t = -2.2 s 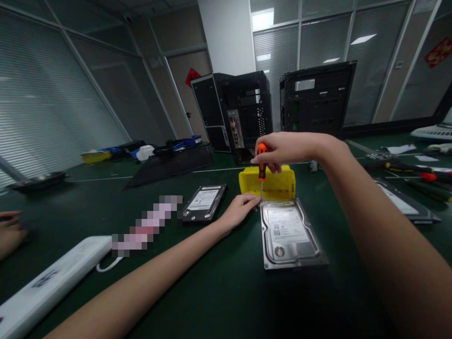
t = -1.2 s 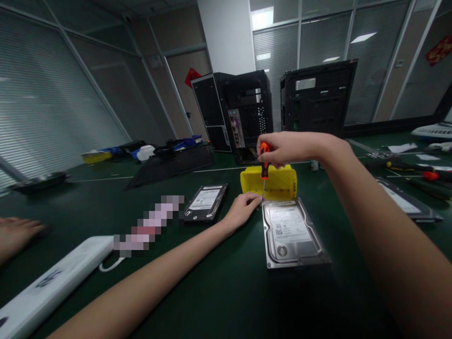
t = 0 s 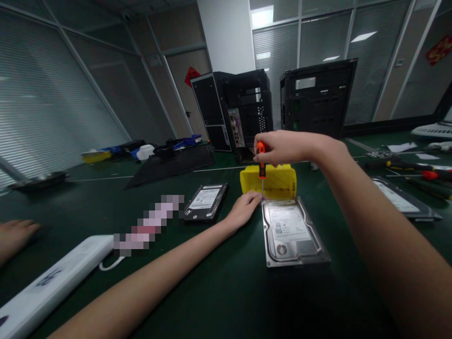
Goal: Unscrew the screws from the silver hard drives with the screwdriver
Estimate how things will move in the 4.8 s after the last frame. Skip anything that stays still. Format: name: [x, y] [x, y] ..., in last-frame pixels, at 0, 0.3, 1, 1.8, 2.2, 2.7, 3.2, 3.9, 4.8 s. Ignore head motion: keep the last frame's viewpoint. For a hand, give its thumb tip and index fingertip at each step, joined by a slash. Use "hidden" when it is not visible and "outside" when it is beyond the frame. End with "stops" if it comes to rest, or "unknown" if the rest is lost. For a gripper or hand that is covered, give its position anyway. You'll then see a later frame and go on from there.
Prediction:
right hand: [259, 162]/[259, 157] [261, 161]/[261, 157] [256, 161]/[259, 156] [258, 161]/[260, 157] [254, 161]/[257, 155] [252, 159]/[256, 153] [251, 159]/[255, 154] [254, 163]/[256, 155] [247, 162]/[255, 153]

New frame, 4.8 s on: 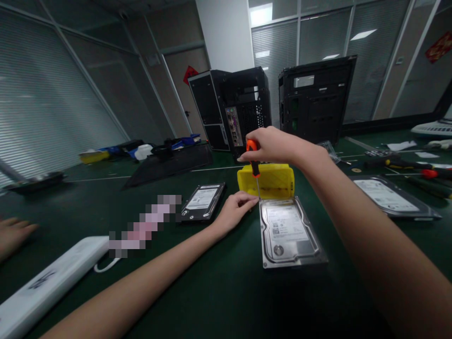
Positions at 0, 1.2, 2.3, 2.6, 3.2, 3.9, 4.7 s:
left hand: [257, 200]/[262, 202] [261, 200]/[262, 202] [261, 198]/[264, 202] [254, 188]/[264, 199] [257, 190]/[263, 202] [257, 195]/[261, 205] [258, 196]/[261, 206]

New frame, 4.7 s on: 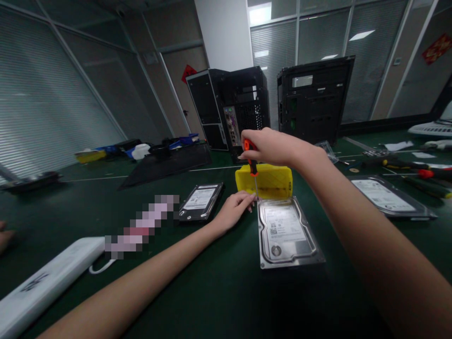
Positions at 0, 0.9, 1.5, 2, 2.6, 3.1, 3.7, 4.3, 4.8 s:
right hand: [242, 158]/[247, 151] [239, 162]/[245, 154] [237, 162]/[244, 154] [235, 161]/[241, 153] [237, 156]/[241, 154] [235, 157]/[240, 154] [236, 155]/[241, 154] [235, 155]/[242, 157] [232, 156]/[246, 156]

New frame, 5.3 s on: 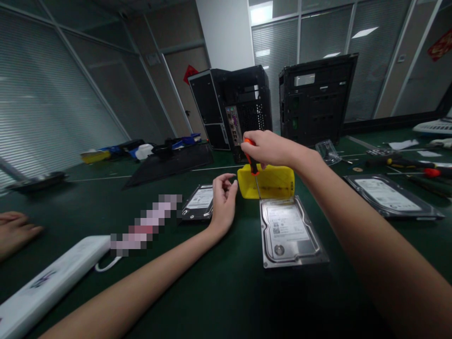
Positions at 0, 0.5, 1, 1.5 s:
left hand: [235, 183]/[234, 175] [249, 193]/[239, 180] [247, 193]/[240, 181] [247, 192]/[242, 182]
right hand: [243, 147]/[246, 153] [236, 149]/[244, 155] [231, 152]/[242, 155] [233, 152]/[243, 156]

